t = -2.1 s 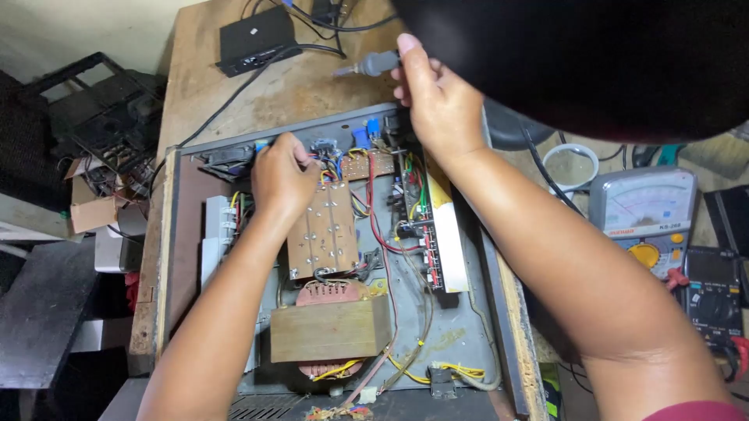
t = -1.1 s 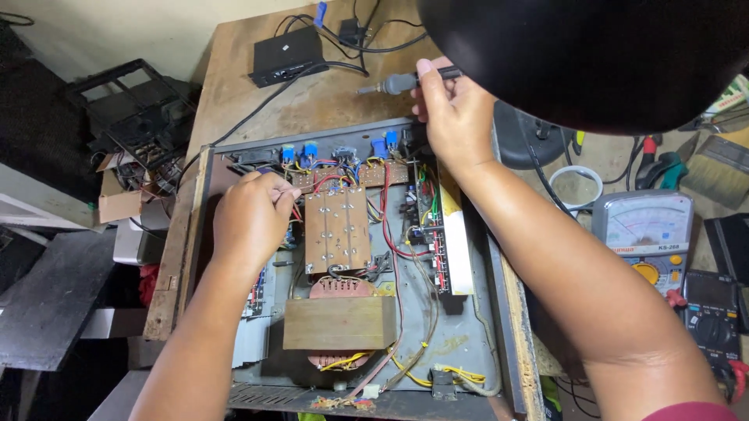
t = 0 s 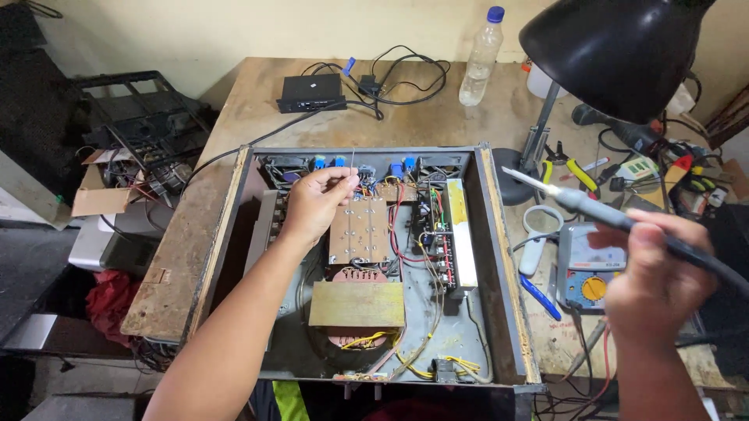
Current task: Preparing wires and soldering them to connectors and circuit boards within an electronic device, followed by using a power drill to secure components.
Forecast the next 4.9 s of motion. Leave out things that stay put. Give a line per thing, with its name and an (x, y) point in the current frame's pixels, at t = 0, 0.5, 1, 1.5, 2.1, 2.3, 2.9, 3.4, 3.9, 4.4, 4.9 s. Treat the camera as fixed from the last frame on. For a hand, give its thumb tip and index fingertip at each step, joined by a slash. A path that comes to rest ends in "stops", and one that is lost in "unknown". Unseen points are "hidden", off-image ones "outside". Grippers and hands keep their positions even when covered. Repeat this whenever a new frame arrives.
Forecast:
grey soldering iron: (602, 213) outside outside (707, 304) stops
yellow-handled wire stripper: (563, 167) (563, 167) (563, 167) (563, 167) (563, 167) (551, 166) (635, 133) (491, 143) (413, 125) (413, 131) (422, 129)
thin grey wire: (352, 165) (367, 176) (359, 150) (423, 148) (405, 118) (406, 114) (406, 103) (402, 100) (385, 96) (396, 107) (404, 107)
left hand: (354, 180)/(356, 171) (364, 183)/(365, 176) (361, 170)/(360, 160) (415, 165)/(421, 158) (405, 138)/(412, 128) (397, 125)/(406, 116) (413, 112)/(411, 106) (409, 102)/(400, 100) (383, 101)/(379, 95) (397, 111)/(398, 104) (404, 111)/(406, 104)
right hand: (642, 228)/(635, 219) outside outside (710, 329)/(713, 323) (567, 184)/(572, 178) (570, 177)/(576, 173) (639, 134)/(649, 140) (480, 173)/(481, 154) (417, 124)/(404, 141) (410, 128)/(404, 149) (418, 125)/(412, 147)

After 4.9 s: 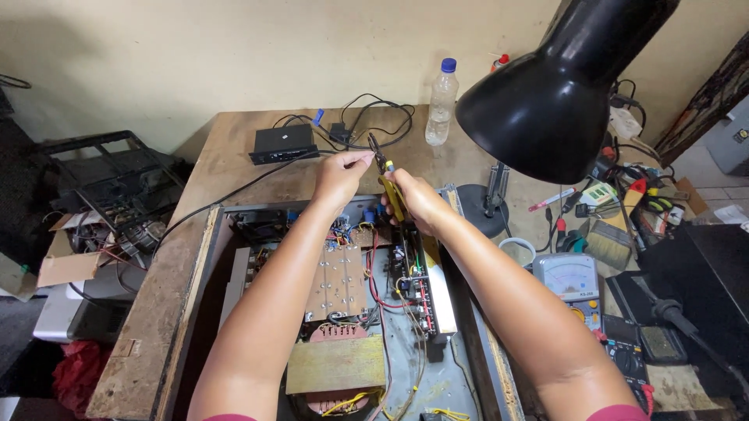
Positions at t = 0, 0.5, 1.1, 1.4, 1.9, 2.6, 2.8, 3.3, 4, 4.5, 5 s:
yellow-handled wire stripper: (389, 175) (386, 178) (392, 177) (394, 172) (380, 185) (373, 188) (377, 188) (382, 184) (383, 185) (378, 189) (378, 193)
thin grey wire: (371, 154) (369, 155) (373, 161) (367, 147) (345, 157) (345, 162) (346, 161) (366, 150) (357, 150) (349, 161) (349, 164)
left hand: (371, 159)/(373, 152) (369, 159)/(370, 153) (371, 163)/(375, 158) (354, 160)/(362, 149) (341, 164)/(343, 156) (348, 168)/(346, 163) (347, 169)/(346, 162) (369, 148)/(366, 159) (359, 156)/(355, 150) (350, 163)/(347, 160) (352, 167)/(348, 164)
right hand: (385, 172)/(381, 193) (384, 176)/(380, 192) (388, 176)/(388, 198) (393, 167)/(387, 191) (376, 187)/(376, 208) (372, 197)/(376, 214) (373, 199)/(372, 195) (386, 179)/(368, 195) (378, 188)/(374, 203) (373, 201)/(378, 215) (374, 199)/(374, 216)

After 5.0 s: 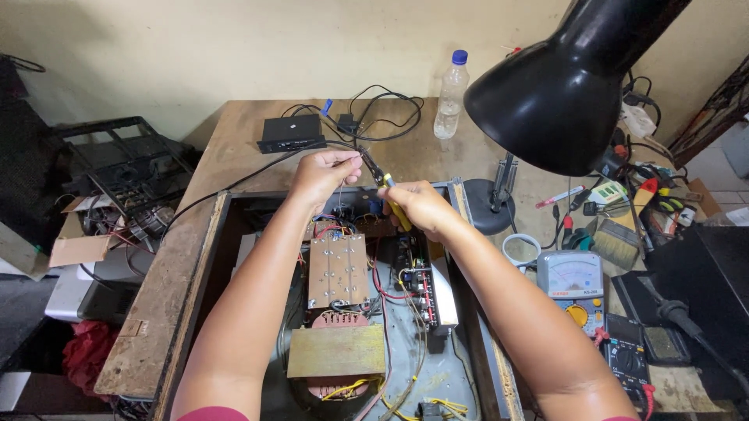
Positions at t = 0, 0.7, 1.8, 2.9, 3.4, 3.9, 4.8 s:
yellow-handled wire stripper: (385, 185) (386, 185) (379, 183) (598, 203) (555, 208) stops
thin grey wire: (357, 156) (359, 157) (360, 164) (344, 162) (358, 186) (360, 196) (377, 217)
left hand: (360, 159)/(356, 155) (358, 166)/(358, 155) (367, 157)/(340, 176) (341, 173)/(342, 182) (356, 203)/(357, 191) (360, 200)/(360, 197) (369, 219)/(372, 215)
right hand: (381, 191)/(381, 208) (382, 190)/(382, 209) (376, 190)/(379, 211) (590, 216)/(604, 213) (547, 217)/(573, 201) (429, 218)/(432, 201) (383, 219)/(390, 223)

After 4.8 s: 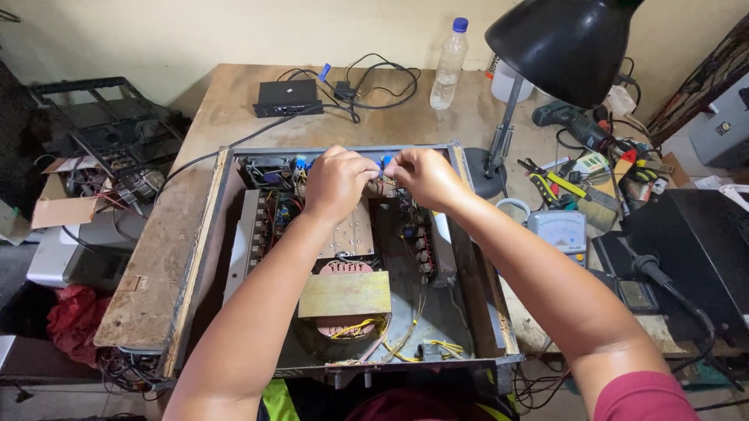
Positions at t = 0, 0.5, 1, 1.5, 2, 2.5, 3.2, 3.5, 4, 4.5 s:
thin grey wire: (382, 172) (387, 175) (390, 178) (395, 179) (395, 181) (389, 173) (358, 152) (345, 146) (347, 148) (359, 149)
thin white sleeving tube: hidden hidden hidden hidden hidden hidden hidden (556, 151) (569, 153) (588, 155)
left hand: (373, 174)/(376, 170) (379, 177)/(379, 175) (381, 178)/(383, 176) (382, 181)/(384, 179) (386, 186)/(389, 183) (380, 176)/(384, 167) (360, 161)/(355, 145) (345, 151)/(340, 138) (349, 151)/(343, 139) (360, 156)/(360, 143)
right hand: (388, 173)/(394, 178) (409, 155)/(405, 155) (395, 177)/(395, 174) (407, 159)/(406, 191) (402, 180)/(408, 185) (569, 169)/(569, 172) (559, 183)/(565, 181) (556, 181)/(559, 183) (572, 164)/(578, 157) (615, 193)/(618, 184)

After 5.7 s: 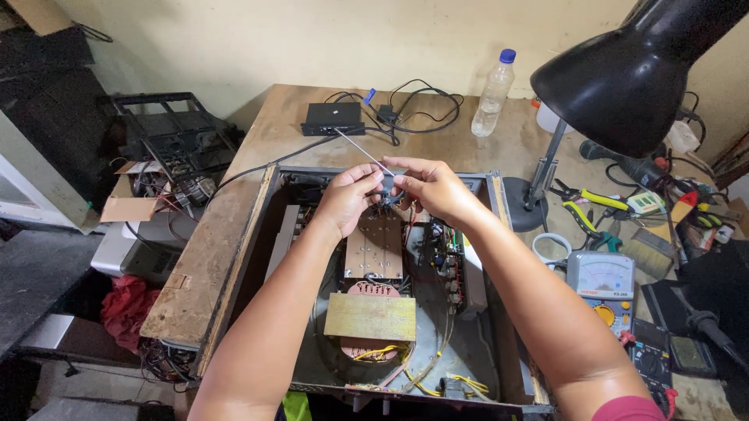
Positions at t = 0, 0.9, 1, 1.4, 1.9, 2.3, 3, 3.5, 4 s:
right hand: (397, 180)/(385, 159) (397, 181)/(391, 173) (396, 182)/(391, 175) (397, 183)/(397, 175) (396, 175)/(394, 176) (397, 173)/(397, 174) (393, 175)/(397, 173) (394, 179)/(392, 168) (393, 179)/(392, 169)

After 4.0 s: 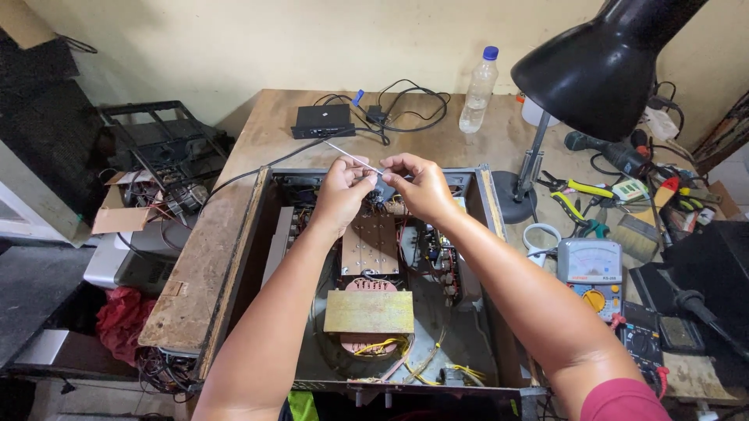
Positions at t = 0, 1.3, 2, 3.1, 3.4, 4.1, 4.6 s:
thin grey wire: (377, 174) (363, 170) (365, 170) (391, 189) (396, 197) (395, 198) (402, 206)
thin white sleeving tube: (355, 158) (393, 178) (385, 173) (419, 146) (413, 150) (418, 154) (411, 158)
left hand: (375, 178)/(366, 163) (364, 168)/(352, 163) (370, 177)/(359, 165) (387, 192)/(382, 176) (390, 200)/(395, 194) (390, 201)/(394, 196) (393, 212)/(396, 207)
right hand: (385, 175)/(383, 166) (427, 193)/(420, 185) (414, 188)/(408, 180) (399, 190)/(403, 198) (403, 198)/(402, 203) (397, 203)/(399, 204) (409, 210)/(407, 198)

